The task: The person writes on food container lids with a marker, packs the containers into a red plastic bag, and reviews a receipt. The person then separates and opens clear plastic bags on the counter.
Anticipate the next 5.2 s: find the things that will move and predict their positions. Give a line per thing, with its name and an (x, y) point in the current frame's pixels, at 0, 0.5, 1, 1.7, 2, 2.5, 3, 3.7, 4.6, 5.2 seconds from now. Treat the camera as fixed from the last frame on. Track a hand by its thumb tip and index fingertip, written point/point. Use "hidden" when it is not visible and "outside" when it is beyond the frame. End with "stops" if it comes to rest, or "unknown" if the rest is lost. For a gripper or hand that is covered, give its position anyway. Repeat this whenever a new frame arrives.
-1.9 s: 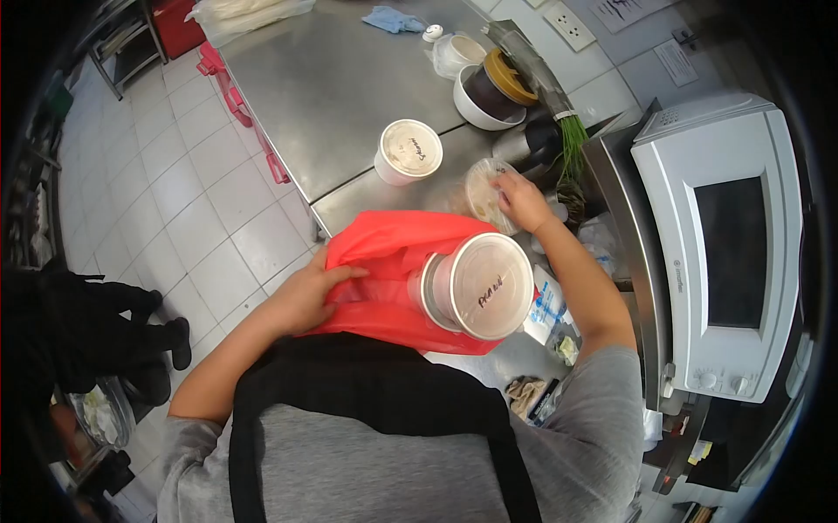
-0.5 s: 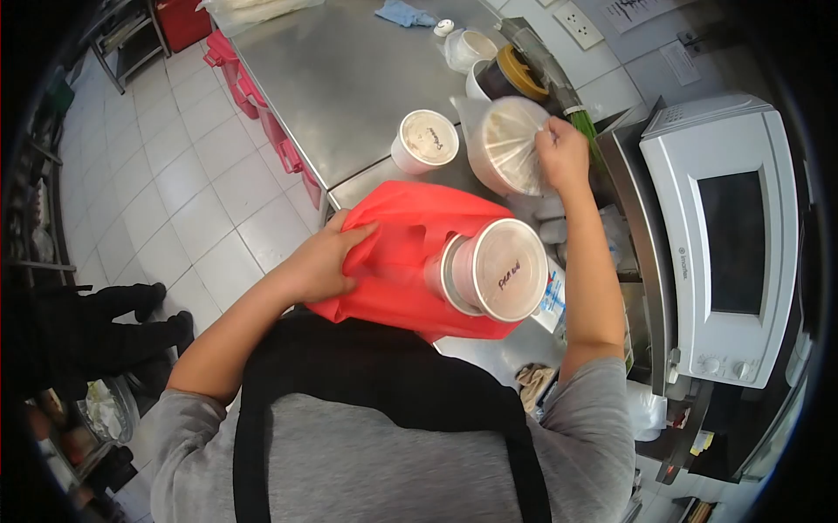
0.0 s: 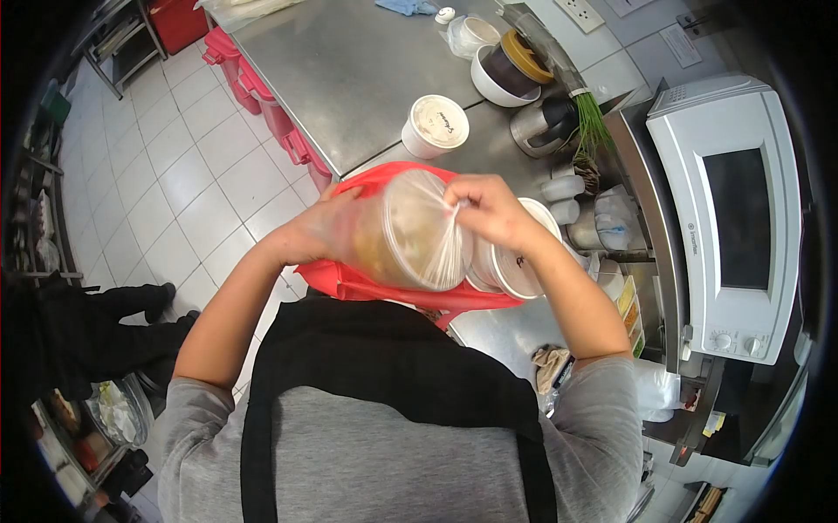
red plastic bag: (380, 268) (459, 245) (417, 245) (430, 255) (435, 246) (463, 243) (470, 242) stops
food tub wrapped in clear plastic: (409, 233) (466, 238) (472, 241) (472, 241) (472, 241) (472, 241) (472, 241) hidden hidden hidden
small white lidded paper cup: (436, 126) (436, 126) (436, 126) (493, 210) (464, 217) stops
white paper receipt: hidden hidden hidden hidden hidden hidden hidden (446, 411) (551, 479) (565, 481)
left hand: (356, 258)/(375, 198) (439, 226)/(477, 158) (402, 251)/(424, 186) (413, 248)/(446, 185) (417, 241)/(451, 166) (429, 209)/(474, 168) (518, 385)/(566, 325) (444, 407)/(444, 389) (555, 482)/(555, 475) (568, 483)/(568, 475)
right hand: (460, 214)/(455, 211) (467, 219)/(467, 213) (455, 127)/(456, 128) (500, 167)/(499, 167) (477, 187)/(478, 182) unknown

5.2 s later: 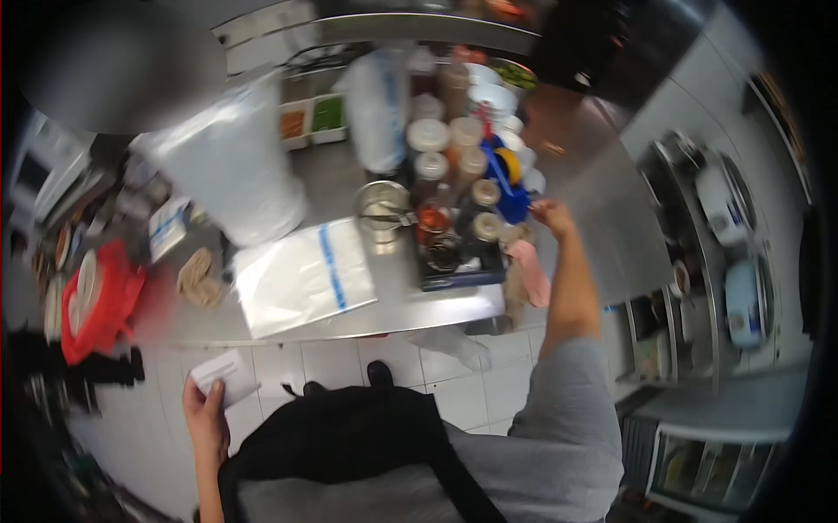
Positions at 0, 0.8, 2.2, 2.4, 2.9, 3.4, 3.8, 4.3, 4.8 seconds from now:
white paper receipt: (225, 378) (204, 368) (262, 312) (232, 325) (149, 311) (181, 240) (195, 244) (63, 322) (77, 291)
small yellow-green condiment packet: (203, 208) (203, 208) (203, 208) (203, 208) (203, 208) (206, 205) (212, 204) (64, 278) (84, 260)
left hand: (218, 380)/(211, 366) (202, 374)/(197, 361) (261, 310)/(265, 292) (225, 315)/(233, 303) (149, 311)/(150, 297) (179, 224)/(178, 209) (197, 217)/(202, 194) (58, 293)/(52, 273) (76, 282)/(66, 260)
right hand: (534, 204)/(532, 205) (544, 208)/(546, 198) (275, 313)/(261, 307) (230, 311)/(218, 302) (147, 303)/(144, 252) (202, 220)/(212, 198) (186, 242)/(193, 217) (162, 213)/(162, 205) (108, 178)/(109, 165)

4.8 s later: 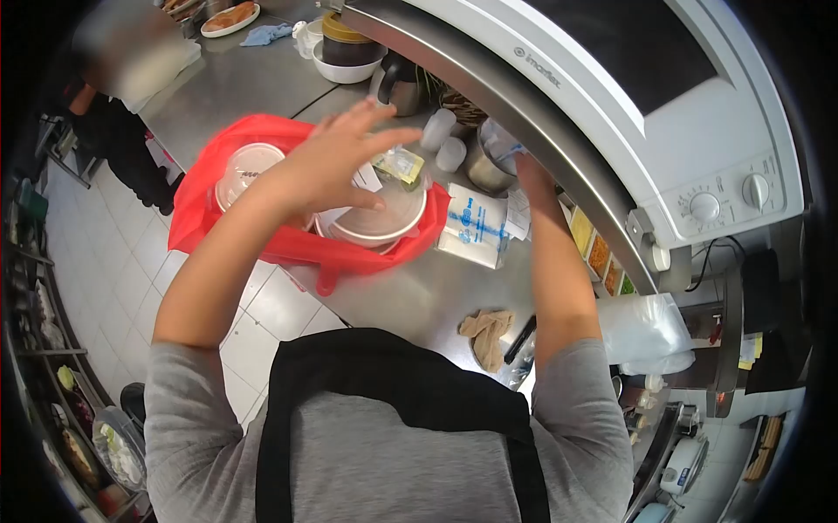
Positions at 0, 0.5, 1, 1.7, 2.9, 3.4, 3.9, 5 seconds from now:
red plastic bag: (301, 209) (300, 213) (300, 217) (285, 217) (303, 179) (255, 196) (363, 275) outside
white paper receipt: (348, 196) (333, 181) (333, 181) (333, 181) hidden hidden hidden hidden
left hand: (366, 185)/(398, 139) (294, 285)/(298, 281) (318, 315)/(324, 290) (284, 324)/(289, 318) unknown
right hand: (522, 131)/(532, 118) (534, 167)/(548, 153) (536, 158)/(544, 150) (292, 290)/(269, 269) (676, 4)/outside unknown

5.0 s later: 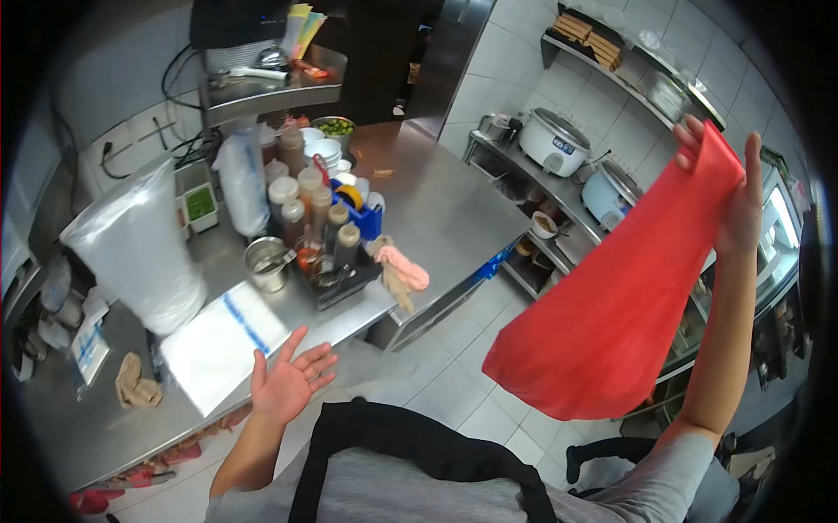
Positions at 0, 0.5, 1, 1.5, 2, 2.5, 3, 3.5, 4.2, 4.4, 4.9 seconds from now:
red plastic bag: (609, 307) (562, 207) (455, 126) (429, 119) stops
wooden clothespins: (382, 173) (382, 173) (382, 173) (382, 173) (387, 178) (391, 184) (438, 252) (302, 345) (207, 267) stops
beige cloth rag: (136, 383) (136, 383) (136, 383) (136, 383) (136, 383) (136, 383) (136, 383) (136, 383) (136, 383) (136, 383) (112, 380)
left hand: (252, 345)/(303, 325) (362, 243)/(372, 227) (453, 213)/(414, 217) (457, 198)/(419, 211) (458, 218)/(424, 234) (470, 245)/(438, 245) (479, 337)/(439, 324) (413, 502)/(383, 500) (216, 506)/(196, 496) (164, 445)/(139, 430) (124, 389)/(107, 367)
right hand: (750, 138)/(686, 118) (621, 74)/(588, 76) (492, 43)/(477, 51) (438, 73)/(446, 74) (359, 165)/(359, 164) (394, 184)/(387, 179) (442, 260)/(436, 252) (325, 349)/(314, 343) (206, 291)/(203, 271) (212, 342)/(203, 307) (219, 339)/(213, 322)

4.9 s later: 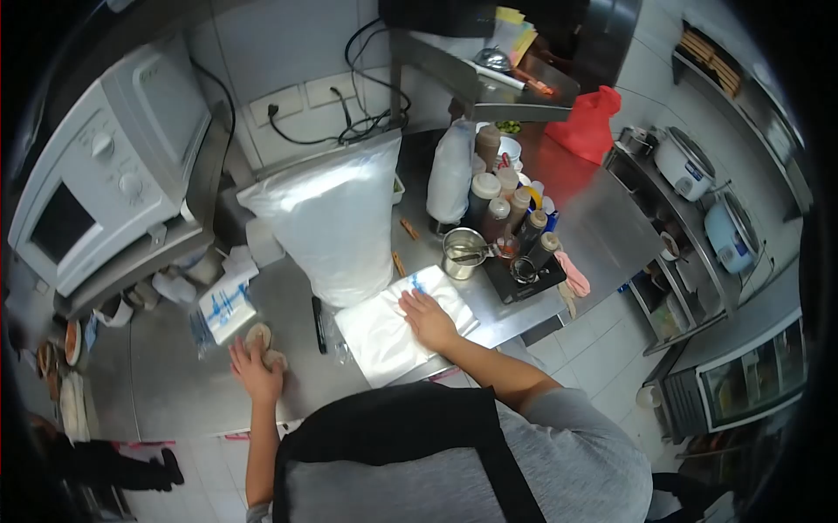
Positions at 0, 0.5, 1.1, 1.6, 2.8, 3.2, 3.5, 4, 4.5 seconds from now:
beige cloth rag: (264, 349) (251, 351) (257, 367) (313, 382) (263, 362) stops
single clear plastic bag: hidden hidden hidden hidden (405, 359) (416, 360) (422, 353) (404, 347) (438, 355)
left hand: (277, 358)/(260, 335) (344, 267)/(318, 235) (264, 386)/(256, 371) (317, 410)/(287, 382) (402, 376)/(396, 349) (370, 383)/(355, 341) (391, 382)/(388, 364) (388, 365)/(373, 331) (401, 376)/(401, 344)
right hand: (408, 320)/(402, 303) (411, 332)/(407, 323) (375, 346)/(366, 328) (304, 372)/(295, 372) (417, 368)/(404, 338) (465, 334)/(461, 320) (470, 346)/(452, 326) (435, 336)/(437, 331) (482, 358)/(462, 314)

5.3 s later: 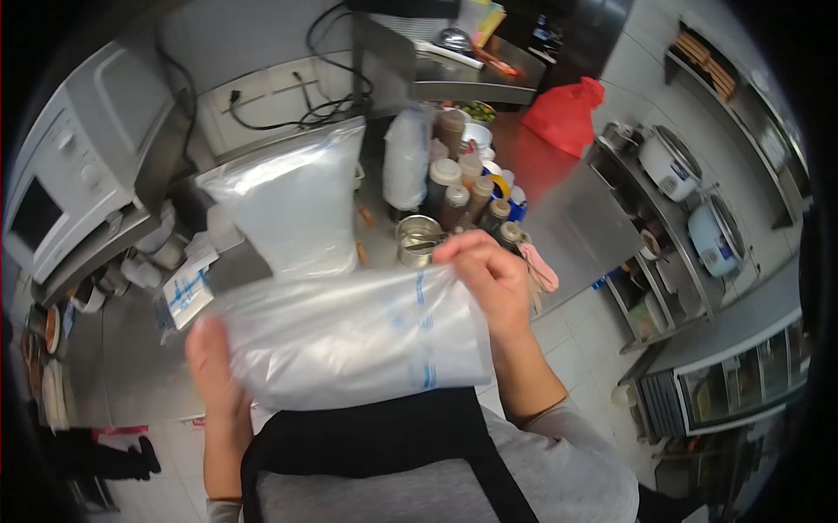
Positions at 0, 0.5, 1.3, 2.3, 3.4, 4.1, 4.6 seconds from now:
large clear bag with white contents: (295, 203) (295, 203) (295, 203) (295, 203) (295, 203) (300, 209) (307, 218)
single clear plastic bag: (351, 336) (288, 321) (286, 312) (281, 324) (248, 339) (312, 232) (326, 287)
left hand: (216, 322)/(218, 315) (221, 290)/(219, 292) (217, 300)/(207, 294) (206, 290)/(201, 291) (180, 271)/(194, 281) (257, 236)/(278, 230) (278, 250)/(278, 246)
right hand: (450, 275)/(453, 269) (369, 275)/(364, 255) (370, 254)/(369, 235) (372, 254)/(378, 244) (325, 352)/(319, 356) (332, 204)/(327, 208) (340, 220)/(336, 220)

